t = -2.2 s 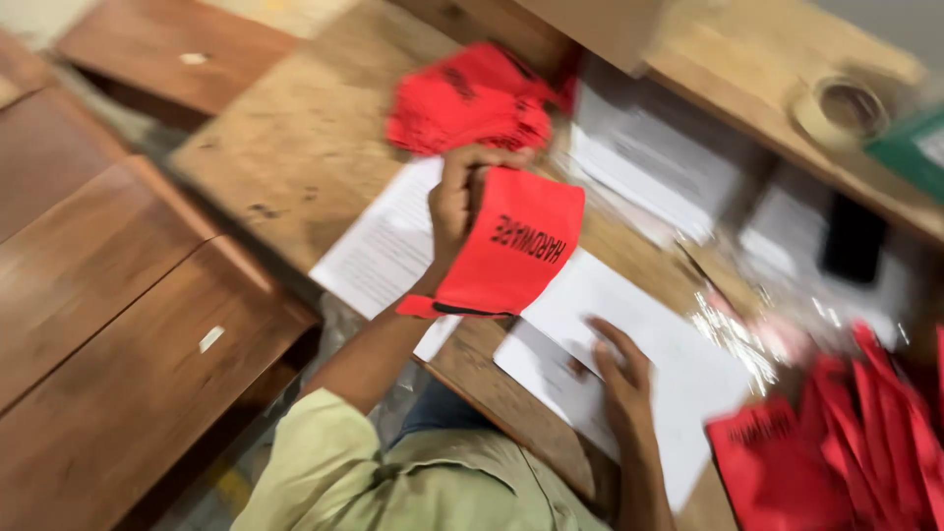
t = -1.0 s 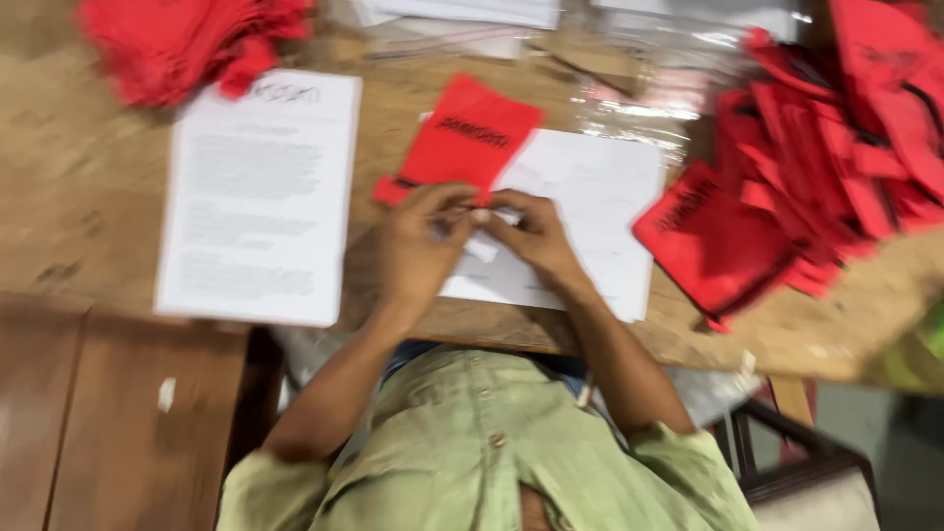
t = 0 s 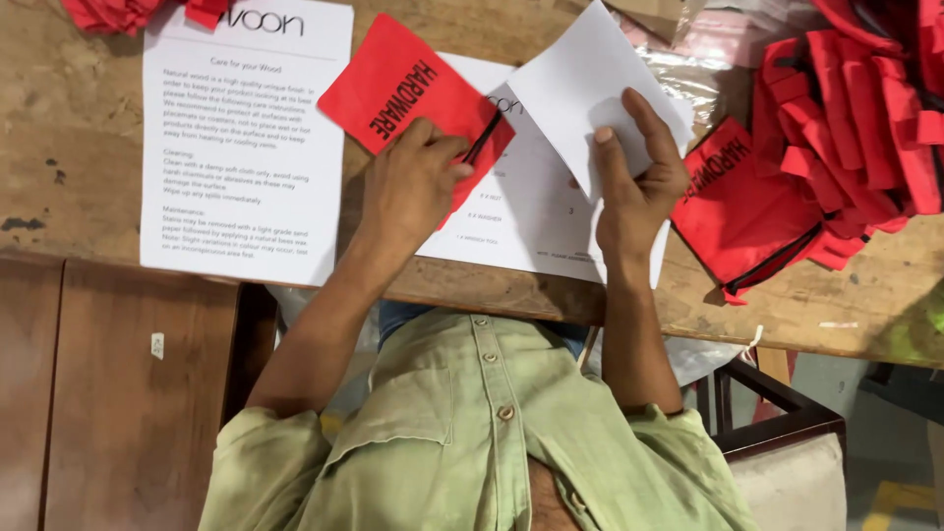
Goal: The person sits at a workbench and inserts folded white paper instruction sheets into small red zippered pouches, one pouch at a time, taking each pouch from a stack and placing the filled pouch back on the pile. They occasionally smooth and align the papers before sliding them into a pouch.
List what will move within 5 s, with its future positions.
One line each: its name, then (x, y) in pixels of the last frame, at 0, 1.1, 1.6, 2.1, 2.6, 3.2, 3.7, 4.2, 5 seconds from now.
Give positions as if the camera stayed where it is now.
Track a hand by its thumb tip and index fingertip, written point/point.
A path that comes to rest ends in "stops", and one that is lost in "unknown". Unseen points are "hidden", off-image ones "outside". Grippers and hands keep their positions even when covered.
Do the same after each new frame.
red zippered HARDWARE pouch: (413, 106) (446, 110) (488, 100) (457, 108) (504, 98) (458, 105) (455, 107) (483, 111) (518, 79)
folded white paper: (593, 100) (540, 193) (546, 184) (533, 198) (527, 210) (514, 197) (520, 178) (537, 182) (539, 186)
left hand: (467, 168)/(464, 147) (468, 156)/(460, 155) (495, 153)/(484, 156) (505, 120)/(495, 120) (506, 132)/(506, 114) (462, 179)/(463, 159) (462, 201)/(422, 136) (510, 159)/(498, 112) (509, 173)/(525, 140)
right hand: (603, 133)/(627, 97) (548, 218)/(576, 177) (543, 219)/(568, 177) (533, 228)/(531, 202) (532, 232)/(524, 203) (518, 222)/(513, 195) (525, 205)/(523, 182) (536, 217)/(530, 191) (533, 211)/(581, 148)

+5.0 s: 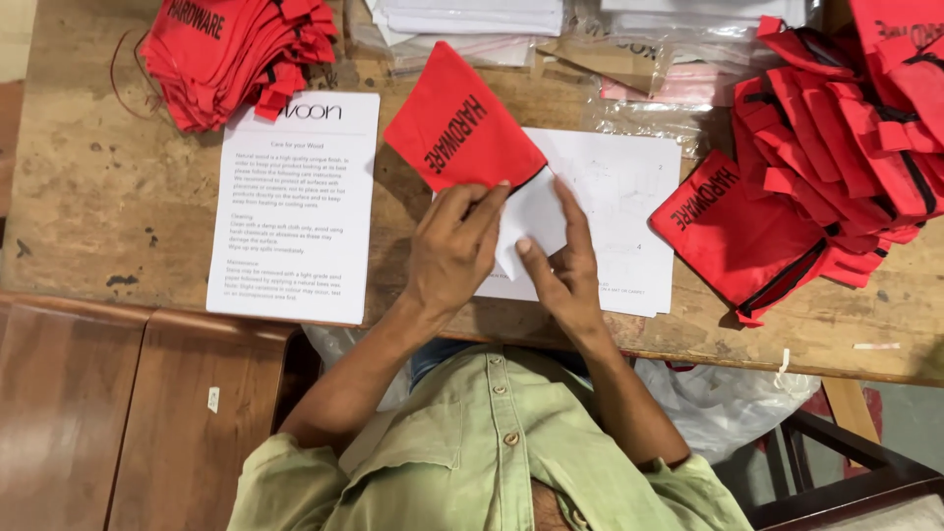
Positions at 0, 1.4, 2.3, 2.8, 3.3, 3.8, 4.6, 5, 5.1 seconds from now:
red zippered HARDWARE pouch: (462, 133) (483, 178) outside stops
white assembly instruction sheet: (597, 214) (597, 214) (597, 214) (597, 214) (597, 214) (582, 203) (614, 199) stops
left hand: (497, 212)/(506, 183) (516, 244)/(533, 219) (521, 314)/(530, 261) (509, 286)/(515, 259) (477, 266)/(480, 244) (443, 264)/(445, 242) outside (335, 338)/(342, 280) (340, 335)/(342, 284)
right hand: (526, 244)/(562, 185) (531, 232)/(534, 211) (623, 320)/(622, 300) (551, 324)/(552, 258) (528, 313)/(515, 254) (519, 307)/(506, 267) (561, 254)/(571, 234) (558, 253)/(567, 239) (558, 253)/(566, 241)

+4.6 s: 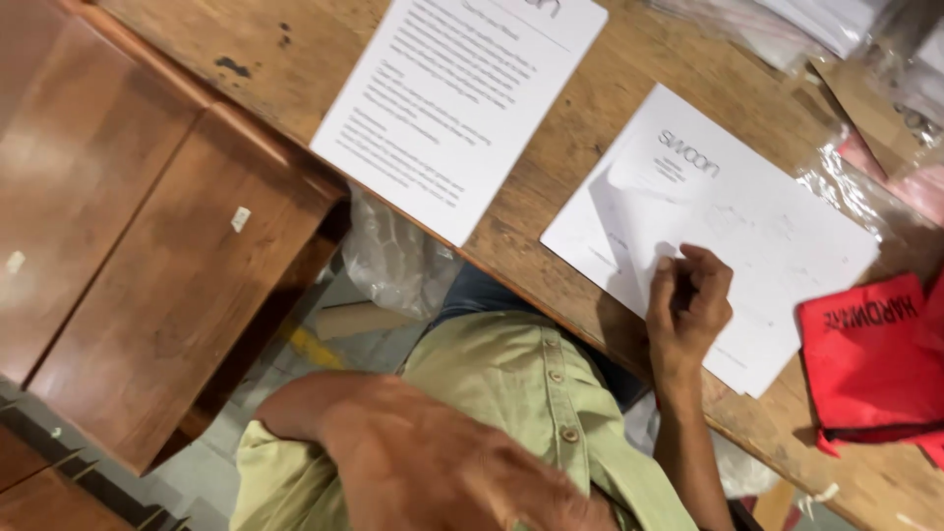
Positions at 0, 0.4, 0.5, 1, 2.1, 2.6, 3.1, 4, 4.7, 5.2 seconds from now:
white assembly instruction sheet: (723, 236) (720, 235) (718, 235) (716, 234) (437, 126) (408, 139) (332, 86) (637, 188) (740, 185) (744, 188)
white wood care sheet: (460, 96) (460, 96) (460, 96) (449, 100) (380, 237) (375, 248) (370, 208) (795, 147) hidden hidden
left hand: outside (406, 216)/(451, 162) (410, 215)/(447, 167) (416, 196)/(422, 154) (375, 235)/(387, 209) (353, 186)/(307, 164) (331, 192)/(330, 197) (462, 170)/(475, 162) (573, 147)/(567, 127) (593, 138)/(578, 118)
right hand: (668, 263)/(692, 251) (667, 261)/(684, 253) (667, 261)/(682, 254) (666, 259)/(682, 253) (453, 214)/(450, 185) (427, 245)/(415, 220) (598, 101)/outside (773, 182)/(820, 128) (860, 243)/(883, 237) (824, 238)/(848, 228)

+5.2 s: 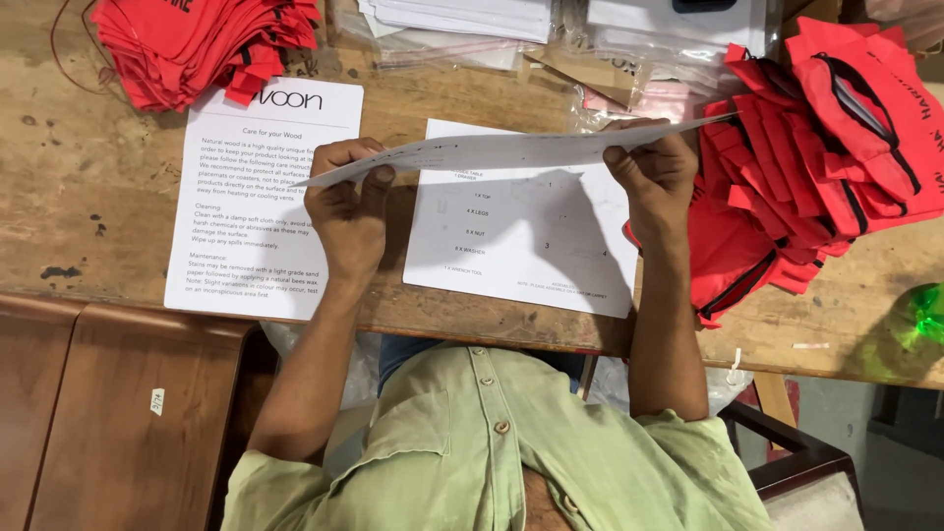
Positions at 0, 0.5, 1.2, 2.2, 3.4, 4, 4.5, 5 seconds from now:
white assembly instruction sheet: (516, 148) (503, 141) (514, 133) (468, 179) (524, 174) (514, 205) (497, 219) (498, 228)
left hand: (395, 166)/(373, 157) (392, 167)/(348, 142) (380, 146)/(383, 128) (421, 183)/(435, 182) (446, 185)/(450, 165) (443, 156)/(440, 122) (431, 153)/(431, 136) (426, 166)/(426, 142)
right hand: (612, 153)/(621, 137) (586, 156)/(606, 126) (656, 134)/(667, 120) (496, 263)/(453, 232) (523, 188)/(588, 100) (529, 198)/(625, 102) (503, 183)/(525, 121) (491, 190)/(507, 138)

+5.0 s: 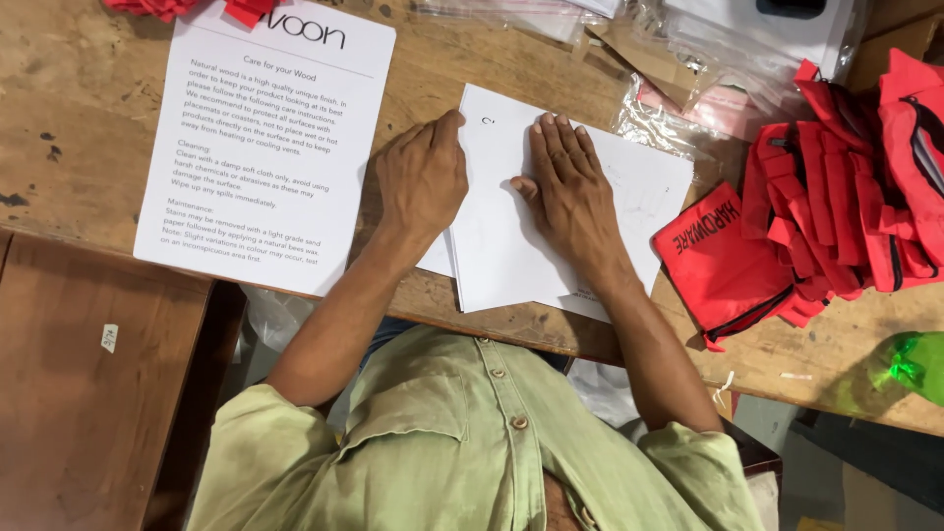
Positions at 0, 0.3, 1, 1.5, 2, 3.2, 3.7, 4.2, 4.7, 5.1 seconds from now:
white assembly instruction sheet: (516, 221) (521, 227) (526, 216) (544, 148) (535, 145) (507, 146) (499, 162) (492, 171) (485, 172) (498, 196)
left hand: (451, 144)/(455, 117) (454, 145)/(460, 120) (503, 115)/(504, 83) (548, 270)/(544, 210) (502, 268)/(496, 229) (504, 260)/(505, 221) (532, 245)/(506, 240) (538, 257)/(516, 247) (540, 265)/(516, 252) (529, 179)/(470, 177)
right hand: (514, 180)/(540, 126) (537, 212)/(560, 161) (577, 221)/(577, 206) (586, 183)/(573, 182) (561, 197)/(574, 171) (558, 219)/(524, 178) (577, 229)/(589, 184) (564, 274)/(558, 225) (558, 277)/(564, 225) (566, 273)/(567, 226)

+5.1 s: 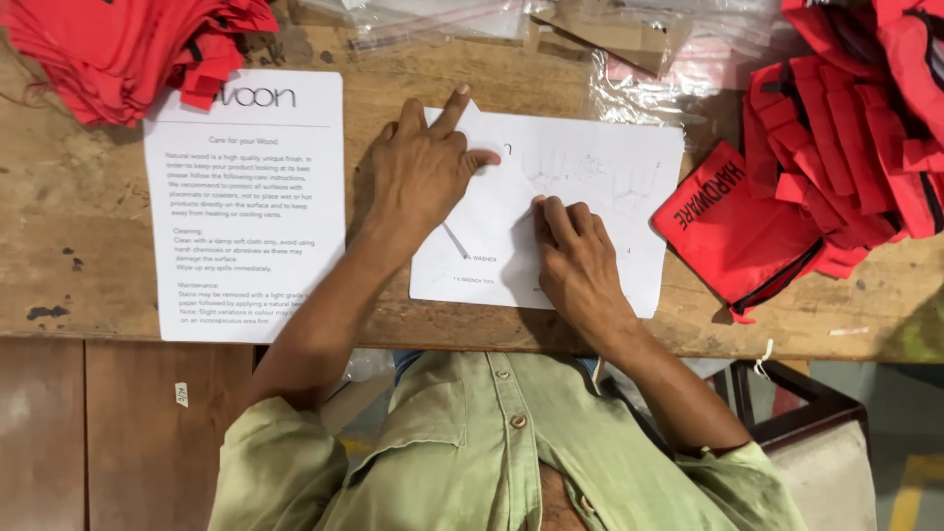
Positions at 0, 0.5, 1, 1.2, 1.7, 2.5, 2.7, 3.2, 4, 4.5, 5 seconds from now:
white assembly instruction sheet: (472, 184) (468, 170) (495, 157) (489, 160) (485, 165) (494, 233) (507, 232) (503, 155) (548, 204) (576, 234) (545, 231)
red zippered HARDWARE pouch: hidden hidden (89, 3) outside outside (448, 172) (465, 165) (438, 146) (464, 173) (448, 175) (441, 182)
left hand: (497, 162)/(442, 170) (452, 143)/(490, 121) (250, 4)/outside outside outside (330, 142)/(343, 127) (330, 157)/(366, 121) (513, 200)/(511, 180) (489, 229)/(476, 201) (486, 215)/(486, 206) (492, 214)/(489, 204)
right hand: (554, 249)/(545, 202) (502, 194)/(527, 188) (533, 166)/(528, 167) (524, 170)/(524, 184) (520, 177)/(525, 173) (517, 224)/(497, 205) (532, 196)/(513, 195) (511, 210)/(496, 221) (546, 173)/(545, 204) (590, 272)/(607, 241) (558, 261)/(562, 238)

